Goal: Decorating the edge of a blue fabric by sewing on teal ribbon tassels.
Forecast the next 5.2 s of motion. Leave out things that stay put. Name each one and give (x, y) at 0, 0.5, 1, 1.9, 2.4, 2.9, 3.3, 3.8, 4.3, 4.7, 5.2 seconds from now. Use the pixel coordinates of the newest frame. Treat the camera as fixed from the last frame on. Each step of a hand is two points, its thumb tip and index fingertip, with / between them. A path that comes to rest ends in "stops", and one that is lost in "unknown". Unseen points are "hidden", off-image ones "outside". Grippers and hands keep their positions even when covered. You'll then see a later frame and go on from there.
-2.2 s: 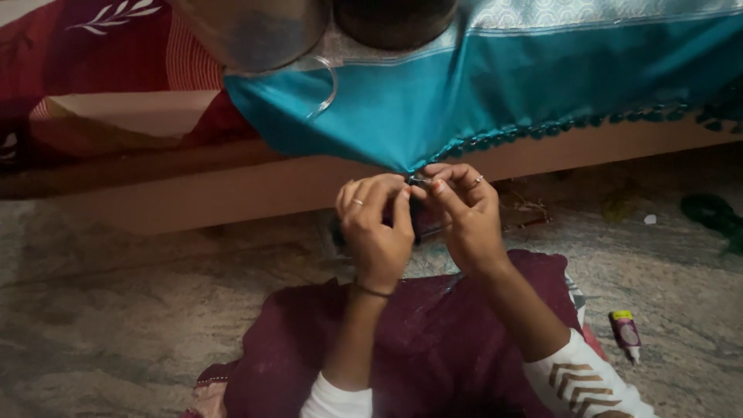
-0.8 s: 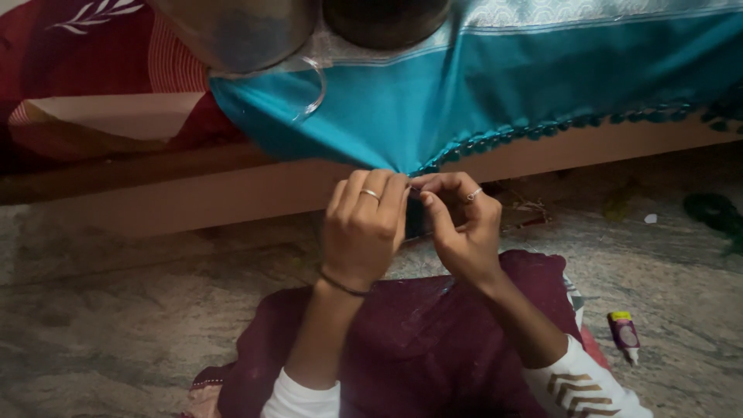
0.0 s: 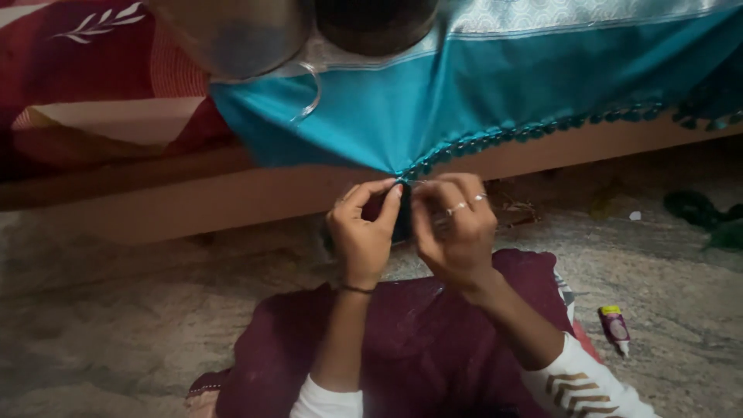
large black-handled scissors: hidden hidden hidden hidden outside (500, 330) (516, 224) (505, 197) (518, 209) (504, 203) (502, 198)
teal thread tassel: (403, 211) (404, 202) (408, 206) (400, 220) (392, 213) (393, 227) (395, 220) (386, 225) (388, 220) (386, 227) (379, 217)
left hand: (396, 189)/(393, 182) (396, 192)/(396, 182) (397, 192)/(398, 190) (391, 193)/(389, 185) (393, 186)/(396, 178) (393, 187)/(396, 173) (391, 182)/(394, 171) (387, 185)/(391, 174) (385, 187)/(389, 176) (379, 193)/(381, 183) (375, 194)/(375, 184)
right hand: (418, 194)/(424, 181) (408, 183)/(412, 178) (440, 169)/(446, 165) (489, 262)/(490, 253) outside unknown

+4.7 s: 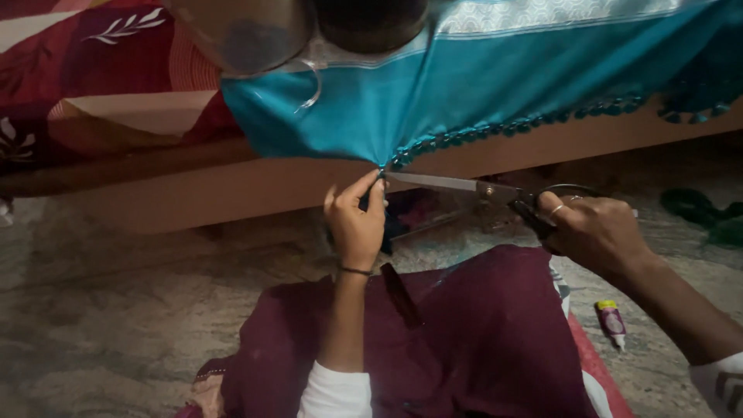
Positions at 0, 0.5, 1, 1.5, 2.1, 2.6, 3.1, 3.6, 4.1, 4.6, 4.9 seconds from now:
large black-handled scissors: (499, 192) (497, 187) (514, 205) hidden hidden hidden hidden hidden hidden hidden hidden
dark brown comb: (402, 295) (402, 295) (402, 295) (402, 295) (402, 295) (402, 295) (402, 295) (383, 290) (390, 249) (407, 154) (410, 159)
teal thread tassel: (385, 214) (379, 204) (385, 208) (383, 219) (370, 204) (376, 200) (404, 235) (383, 194) (396, 216) (386, 192) (398, 208)
left hand: (379, 182)/(380, 172) (375, 182)/(375, 173) (381, 183)/(380, 171) (378, 184)/(382, 181) (372, 199)/(372, 194) (375, 165)/(384, 173) (374, 163)/(385, 165) (375, 167)/(386, 169) (375, 164)/(388, 168) (380, 157)/(388, 162) (383, 156)/(388, 161)
right hand: (542, 222)/(553, 211) (548, 212)/(556, 204) (549, 248)/(553, 224) (530, 415)/(526, 404) (371, 174)/(366, 184) (382, 187)/(372, 195) (440, 320)/(434, 319) (396, 297)/(401, 290) (403, 302)/(400, 292) (443, 172)/(423, 153) (446, 178)/(426, 155)

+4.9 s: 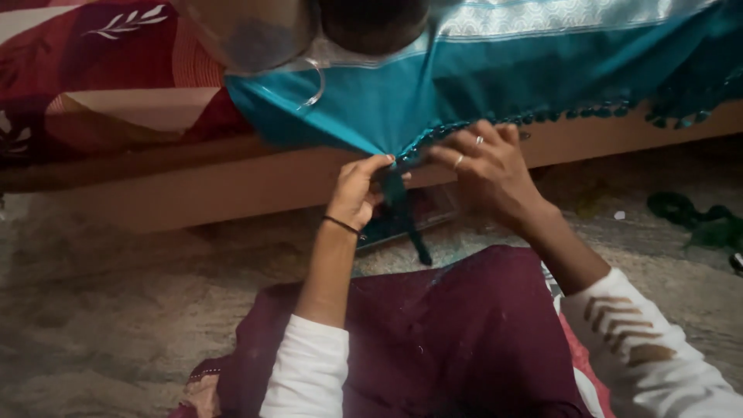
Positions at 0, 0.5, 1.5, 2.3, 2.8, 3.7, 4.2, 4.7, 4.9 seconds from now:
dark brown comb: (441, 156) (445, 164) (449, 293) (429, 370) stops
teal thread tassel: (402, 209) (392, 193) (391, 223) (403, 199) (399, 205) (399, 210) (394, 201) (394, 205) (389, 208)
left hand: (387, 157)/(392, 162) (386, 157)/(391, 159) (394, 180)/(403, 183) (396, 176)/(405, 181) (400, 178)/(406, 176) (395, 176)/(401, 177) (395, 170)/(396, 168) (392, 172)/(395, 169) (388, 171)/(390, 168)
right hand: (451, 179)/(432, 156) (455, 179)/(435, 165) (454, 263)/(450, 262) (407, 192)/(397, 196) (414, 117)/(415, 101) (393, 110)/(397, 106) unknown

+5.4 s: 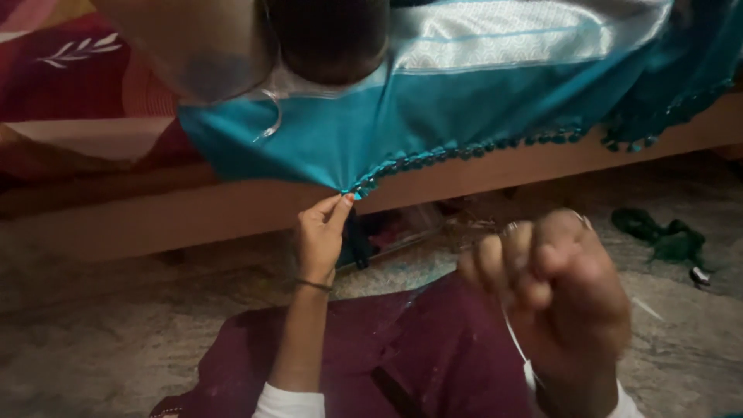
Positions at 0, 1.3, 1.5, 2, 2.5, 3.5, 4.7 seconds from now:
left hand: (347, 196)/(350, 193) (347, 197)/(348, 195) (347, 201)/(354, 197) (346, 203)/(353, 202) (348, 214)/(342, 211) (344, 204)/(342, 202) (335, 210)/(328, 205)

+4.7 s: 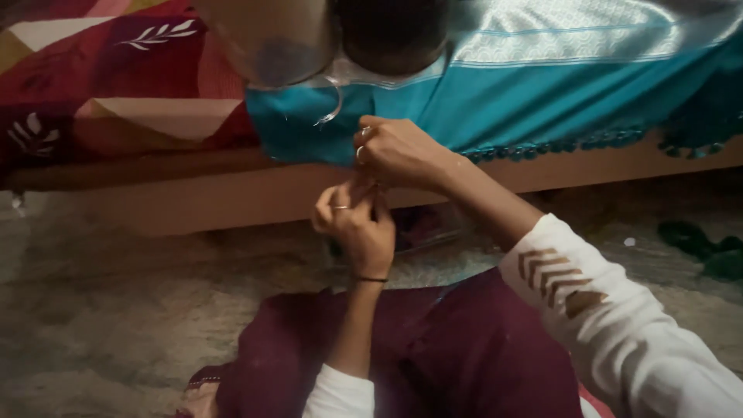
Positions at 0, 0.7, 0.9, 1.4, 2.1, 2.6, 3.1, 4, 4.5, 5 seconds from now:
short silver thread: hidden hidden hidden (383, 194) (385, 198) (401, 201) (398, 177) (400, 176) (400, 180) (409, 173)
left hand: (382, 194)/(376, 188) (390, 188)/(386, 186) (396, 185)/(386, 186) (396, 184)/(394, 190) (399, 187)/(393, 193) (397, 196)/(389, 195) (390, 174)/(387, 175) (391, 173)/(396, 178) (387, 176)/(390, 179) (406, 172)/(407, 174)
right hand: (367, 176)/(365, 166) (409, 190)/(404, 180) (401, 197)/(395, 182) (411, 173)/(411, 173) (408, 176)/(406, 177) (405, 173)/(401, 177) (410, 182)/(408, 183) (403, 184)/(406, 170) (413, 177)/(412, 179) (417, 174)/(416, 174)

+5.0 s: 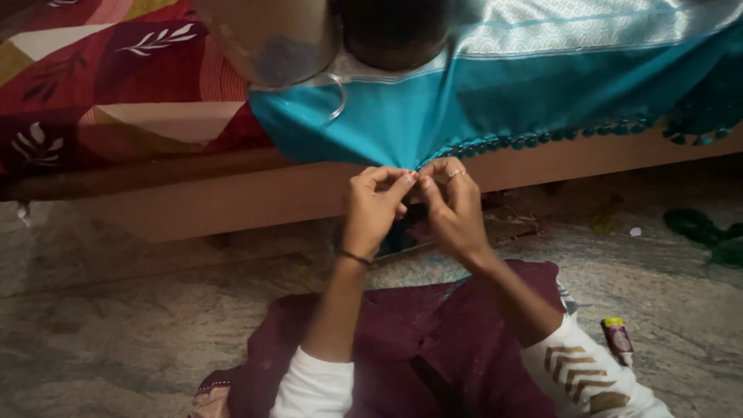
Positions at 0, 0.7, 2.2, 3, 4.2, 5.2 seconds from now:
large black-handled scissors: hidden hidden hidden hidden outside (480, 250)
teal thread tassel: (409, 215) (417, 222) (417, 222) (428, 213) (413, 206) (402, 206)
short silver thread: (416, 175) (404, 166) (422, 152) (428, 182) (404, 181) (392, 180)
left hand: (412, 174)/(414, 176) (401, 171)/(393, 173) (414, 156)/(428, 169) (412, 183)/(420, 165) (399, 185)/(402, 183) (386, 185)/(387, 188)
right hand: (423, 176)/(423, 176) (409, 173)/(405, 162) (440, 149)/(440, 148) (447, 240)/(441, 230) outside (523, 282)/(536, 298)

